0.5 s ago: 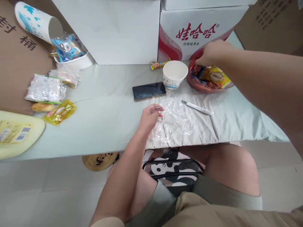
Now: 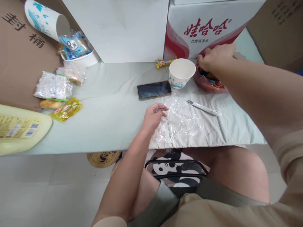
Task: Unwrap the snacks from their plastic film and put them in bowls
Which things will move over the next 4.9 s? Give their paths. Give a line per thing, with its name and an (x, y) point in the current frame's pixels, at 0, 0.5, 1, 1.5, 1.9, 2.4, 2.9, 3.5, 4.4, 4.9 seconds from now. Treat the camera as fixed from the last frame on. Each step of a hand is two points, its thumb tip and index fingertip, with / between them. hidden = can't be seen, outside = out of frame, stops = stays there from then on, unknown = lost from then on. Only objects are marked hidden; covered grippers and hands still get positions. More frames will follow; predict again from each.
clear plastic film sheet: (178, 123) (174, 125) (168, 128) (178, 124) (176, 127) (182, 131) (179, 127) (170, 124) (177, 117) (176, 107)
left hand: (162, 115)/(166, 109) (167, 109)/(166, 107) (145, 102)/(145, 103) (175, 125)/(178, 120) (168, 130)/(170, 116) (161, 128)/(158, 129) (152, 110)/(151, 110) (147, 108)/(146, 109) (138, 97)/(153, 93) (170, 114)/(172, 110)

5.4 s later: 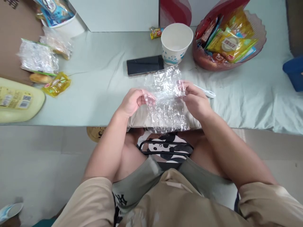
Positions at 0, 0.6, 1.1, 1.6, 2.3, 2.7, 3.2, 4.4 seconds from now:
clear plastic film sheet: (166, 98) (164, 107) (163, 106) (164, 94) (166, 96) (166, 91) (172, 94) (191, 78)
left hand: (148, 90)/(151, 99) (146, 87)/(149, 85) (153, 97)/(150, 84) (159, 95)/(159, 93) (152, 91)/(150, 92) (156, 94)/(151, 83) (165, 95)/(159, 87) (171, 93)/(169, 91)
right hand: (181, 95)/(171, 90) (175, 105)/(171, 108) (172, 107)/(179, 80) (176, 91)/(177, 89) (183, 87)/(181, 94) (178, 91)/(181, 84) (170, 97)/(175, 98) (192, 71)/(201, 76)

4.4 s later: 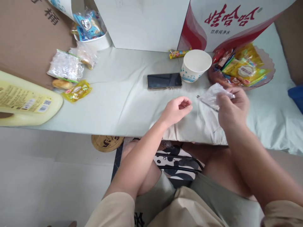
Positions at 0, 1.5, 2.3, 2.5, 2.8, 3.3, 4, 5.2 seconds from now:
clear plastic film sheet: (214, 96) hidden (73, 57) stops
clear plastic film wrapper: (66, 66) (62, 69) (92, 59) (95, 59) (101, 60) (110, 70) (127, 64) hidden
green-edged cracker packet: (66, 67) (62, 71) (94, 61) (97, 61) (102, 61) (111, 72) (128, 66) hidden
yellow snack packet: (77, 91) (77, 91) (77, 91) (77, 91) (77, 91) (77, 91) (77, 91) (67, 86)
film-wrapped orange snack: (84, 55) (84, 55) (101, 74) (102, 77) (103, 72) stops
right hand: (217, 90)/(225, 95) (81, 79)/(71, 66) (94, 58)/(93, 55) (106, 65)/(101, 60) (106, 63)/(108, 63) (115, 81)/(113, 69) (136, 74)/(126, 66) (78, 90)/(75, 84)

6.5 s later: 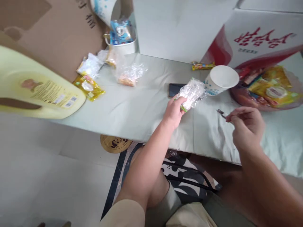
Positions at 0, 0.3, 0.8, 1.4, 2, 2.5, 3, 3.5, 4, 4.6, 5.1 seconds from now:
clear plastic film wrapper: (192, 94) (225, 123) (217, 113) (212, 112) (215, 124) (217, 118) (218, 121) (214, 122) (197, 123) (210, 133) (206, 126)
green-edged cracker packet: (189, 96) (222, 121) (214, 112) (208, 111) (213, 123) (214, 118) (215, 123) (212, 130) (202, 115) (216, 121) outside
white utility knife: (224, 115) (224, 115) (236, 118) (224, 117) (257, 120) stops
left hand: (188, 99)/(186, 97) (224, 120)/(218, 112) (221, 108)/(211, 102) (211, 115)/(205, 97) (207, 117)/(208, 105) (200, 104)/(198, 104) (203, 126)/(201, 121) (207, 112)/(197, 115) (185, 95)/(184, 102) (205, 106)/(199, 113) (192, 98)/(189, 104)
right hand: (230, 113)/(230, 110) (232, 120)/(237, 107) (243, 120)/(239, 112) (229, 119)/(224, 127) (228, 126)/(225, 111) (251, 122)/(250, 117) (243, 116)/(238, 114) (212, 132)/(206, 124) (219, 134)/(214, 133) (215, 130)/(208, 121) outside

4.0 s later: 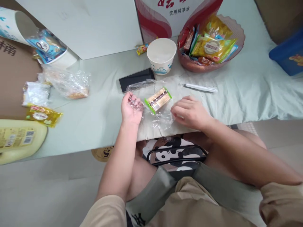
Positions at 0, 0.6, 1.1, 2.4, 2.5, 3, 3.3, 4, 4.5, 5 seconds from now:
clear plastic film wrapper: (154, 110) (163, 117) (161, 111) (165, 116) (164, 116) (159, 120) (164, 113) (166, 120) (168, 111) (163, 131)
green-edged cracker packet: (158, 100) (168, 103) (258, 14) (225, 22) stops
left hand: (130, 88)/(130, 97) (148, 93)/(144, 103) (136, 90)/(134, 97) (150, 103)/(144, 90) (149, 103)/(143, 91) (125, 95)/(126, 92) (150, 123)/(151, 110) (141, 120)/(136, 122) (140, 107)/(131, 95) (159, 117)/(155, 101)
right hand: (173, 114)/(171, 115) (171, 111)/(161, 105) (253, 26)/(263, 17) (174, 136)/(168, 129) (175, 129)/(169, 122) (175, 129)/(170, 112) (185, 115)/(179, 106) (196, 111)/(197, 114) (197, 103)/(199, 92) (181, 127)/(174, 109)

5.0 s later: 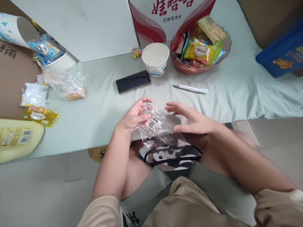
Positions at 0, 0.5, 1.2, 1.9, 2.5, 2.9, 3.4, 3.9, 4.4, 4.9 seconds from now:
clear plastic film wrapper: (156, 129) (164, 104) (165, 110) (164, 117) (163, 108) (160, 107) (163, 113) (170, 101) (161, 109) (154, 104)
left hand: (152, 116)/(149, 101) (140, 93)/(161, 105) (158, 108)/(156, 106) (149, 109)/(151, 110) (156, 110)/(156, 102) (154, 112)/(154, 105) (150, 112)/(150, 112) (147, 104)/(141, 100) (162, 111)/(160, 107) (157, 101)/(146, 100)
right hand: (173, 125)/(167, 109) (168, 109)/(170, 109) (171, 108)/(168, 104) (175, 102)/(173, 96) (169, 110)/(177, 87) (168, 111)/(166, 113) (175, 106)/(175, 109) (180, 101)/(184, 103) (165, 112)/(167, 110) (167, 108)/(167, 107)

